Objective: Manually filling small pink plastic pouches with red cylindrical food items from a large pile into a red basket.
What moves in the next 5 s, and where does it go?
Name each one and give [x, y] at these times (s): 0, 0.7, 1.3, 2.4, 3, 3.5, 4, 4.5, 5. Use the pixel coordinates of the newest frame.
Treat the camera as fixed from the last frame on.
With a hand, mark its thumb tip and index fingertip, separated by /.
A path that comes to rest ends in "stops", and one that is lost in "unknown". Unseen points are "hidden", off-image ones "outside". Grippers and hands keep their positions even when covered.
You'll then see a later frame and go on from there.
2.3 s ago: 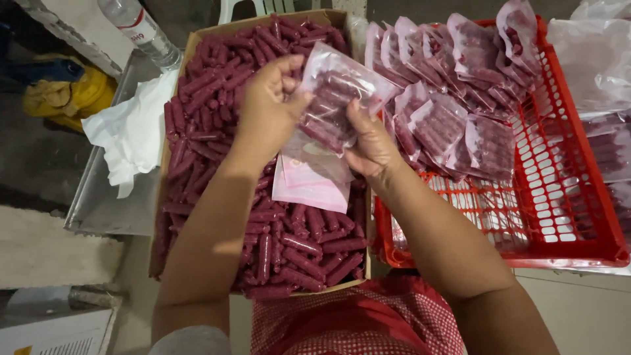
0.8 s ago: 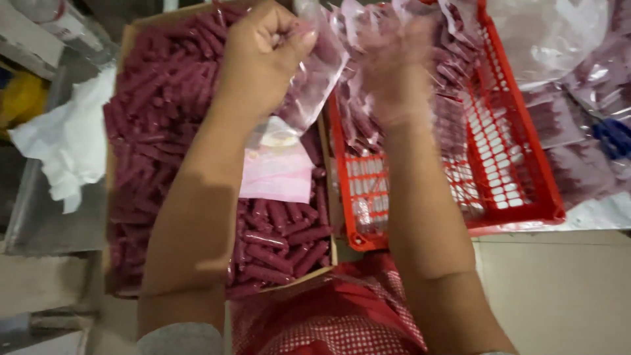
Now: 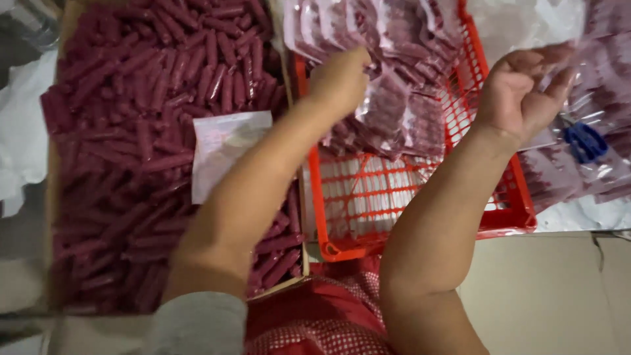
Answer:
pink plastic pouch: [227, 150] [211, 180] [69, 136] [159, 161] [141, 155] [158, 153] [164, 151] [173, 146] [173, 145]
left hand: [354, 77]/[366, 65] [212, 126]/[219, 131] [165, 109]/[167, 102] [264, 125]/[255, 113] [162, 169]/[145, 138] [189, 152]/[189, 131] [107, 148]/[119, 137] [103, 164]/[110, 110] [132, 160]/[138, 139]
right hand: [577, 66]/[576, 53] [276, 87]/[269, 80] [276, 81]/[244, 132] [261, 104]/[271, 107] [266, 98]/[256, 91] [270, 104]/[257, 95] [267, 101]/[256, 100] [272, 104]/[260, 100] [270, 110]/[258, 105]

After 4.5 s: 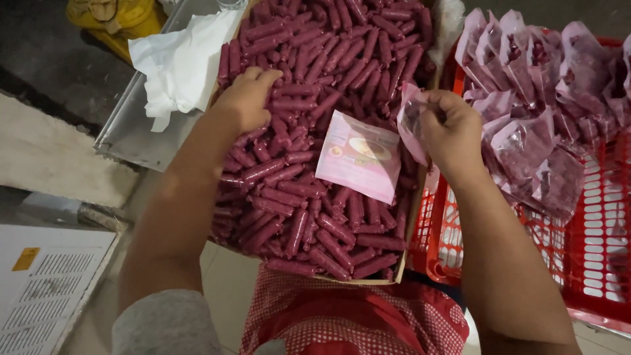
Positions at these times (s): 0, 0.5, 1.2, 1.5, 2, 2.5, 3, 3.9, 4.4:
pink plastic pouch: [412, 122] [405, 123] [407, 125] [406, 133] [412, 138] [406, 145] [406, 143] [396, 140] [404, 129]
handful of red sausages: [281, 97] [282, 96] [297, 87] [371, 106] [382, 113] [383, 140] [396, 143] [403, 150] hidden
left hand: [260, 115]/[281, 72] [275, 119]/[284, 103] [309, 80]/[303, 78] [393, 102]/[384, 97] [406, 134]/[400, 94] [388, 151]/[386, 117] [404, 141]/[401, 130] [301, 133]/[298, 103] [400, 135]/[398, 126]
right hand: [426, 109]/[416, 102] [419, 113]/[410, 106] [415, 114]/[403, 106] [408, 116]/[399, 104] [410, 106]/[401, 105] [402, 111]/[395, 106] [406, 106]/[398, 102] [414, 108]/[406, 106] [408, 107]/[398, 102]

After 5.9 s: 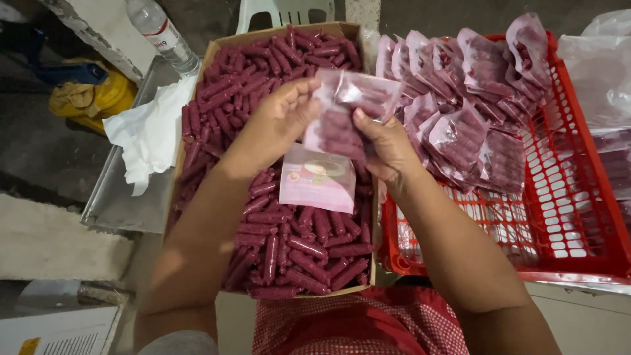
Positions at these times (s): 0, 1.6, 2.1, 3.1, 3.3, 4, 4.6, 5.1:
pink plastic pouch: [352, 113] [456, 134] [488, 141] stops
pink plastic pouch: [317, 178] [317, 178] [322, 178] [314, 125] [336, 133] [338, 153] stops
left hand: [323, 111]/[327, 84] [434, 97]/[445, 101] [304, 157]/[297, 145] [289, 99]/[287, 83] [341, 141]/[336, 135] [241, 105]/[233, 82] [231, 108]/[219, 69] [239, 113]/[241, 80]
right hand: [352, 112]/[351, 102] [470, 72]/[483, 59] [375, 109]/[374, 109] [332, 138]/[330, 137] [344, 127]/[350, 134] [354, 130]/[348, 116] [343, 142]/[338, 129] [340, 138]/[338, 129]

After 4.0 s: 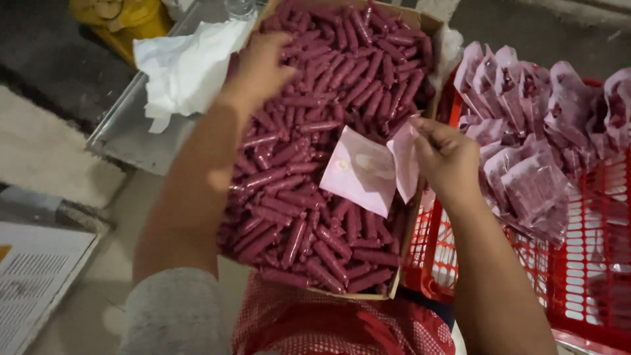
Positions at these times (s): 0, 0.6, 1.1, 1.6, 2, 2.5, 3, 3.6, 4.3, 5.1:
handful of red sausages: hidden [284, 45] [292, 52] [293, 41] [323, 68] [392, 122] [397, 126] [387, 140] [398, 150] [411, 159]
left hand: [301, 72]/[298, 44] [283, 71]/[281, 25] [288, 79]/[300, 44] [280, 54]/[286, 35] [340, 85]/[328, 65] [394, 134]/[387, 112] [395, 139]/[399, 119] [377, 171]/[372, 152] [397, 156]/[396, 127] [187, 82]/[188, 70]
right hand: [417, 136]/[414, 120] [399, 145]/[397, 130] [400, 140]/[398, 129] [409, 133]/[403, 125] [414, 127]/[411, 114] [410, 134]/[408, 130] [418, 133]/[415, 129] [418, 127]/[411, 127] [419, 124]/[415, 119] [435, 126]/[430, 121]

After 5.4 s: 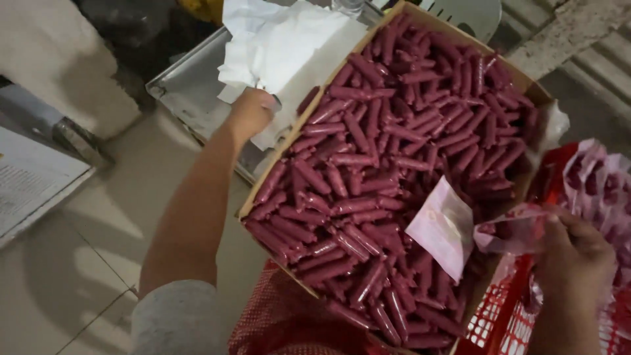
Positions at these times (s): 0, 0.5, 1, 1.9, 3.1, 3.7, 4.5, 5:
pink plastic pouch: [511, 231] [513, 230] [510, 230] [572, 273] outside outside outside [596, 289]
handful of red sausages: [505, 239] [512, 235] [506, 239] hidden [607, 232] [563, 224] hidden hidden
red sausage: [308, 101] [314, 96] [308, 94] [518, 206] hidden hidden hidden hidden
left hand: [269, 108]/[274, 102] [319, 91]/[308, 96] [306, 103]/[305, 94] [516, 241]/[513, 243] [611, 250]/outside [575, 192]/[586, 156] [627, 216]/[612, 213] [600, 270]/[593, 261]
right hand: [552, 218]/[550, 212] [556, 216]/[551, 216] [549, 219]/[545, 214] [539, 225]/[536, 213] [598, 234]/[599, 213] outside/[582, 199] outside outside

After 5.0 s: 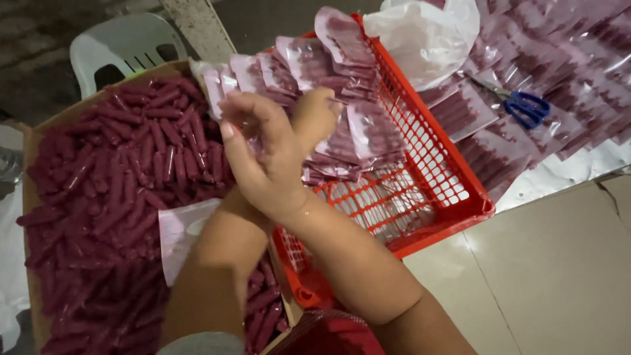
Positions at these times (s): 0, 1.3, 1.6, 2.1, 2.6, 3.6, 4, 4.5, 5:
pink plastic pouch: [330, 133] [344, 152] stops
pink plastic pouch: [187, 237] [133, 219] [131, 205] [120, 176] [177, 212] [182, 205] [181, 220] stops
pink plastic pouch: hidden hidden [156, 231] [162, 221] [162, 221] [128, 164] [145, 190] stops
handful of red sausages: hidden hidden hidden hidden hidden hidden [147, 256] [159, 246] [107, 232]
left hand: [340, 107]/[334, 105] [116, 192]/[111, 186] [120, 192]/[118, 171] [120, 168]/[110, 140] [197, 201]/[189, 197] [113, 194]/[116, 191] [159, 281]/[137, 241] [165, 275]/[159, 232] [103, 214]/[83, 190]
right hand: [226, 125]/[232, 98] [192, 198]/[193, 203] [196, 187]/[198, 189] [194, 182]/[171, 173] [201, 182]/[210, 189] [197, 159]/[187, 156] [191, 176]/[179, 166] [193, 178]/[182, 170] [193, 178]/[185, 168]

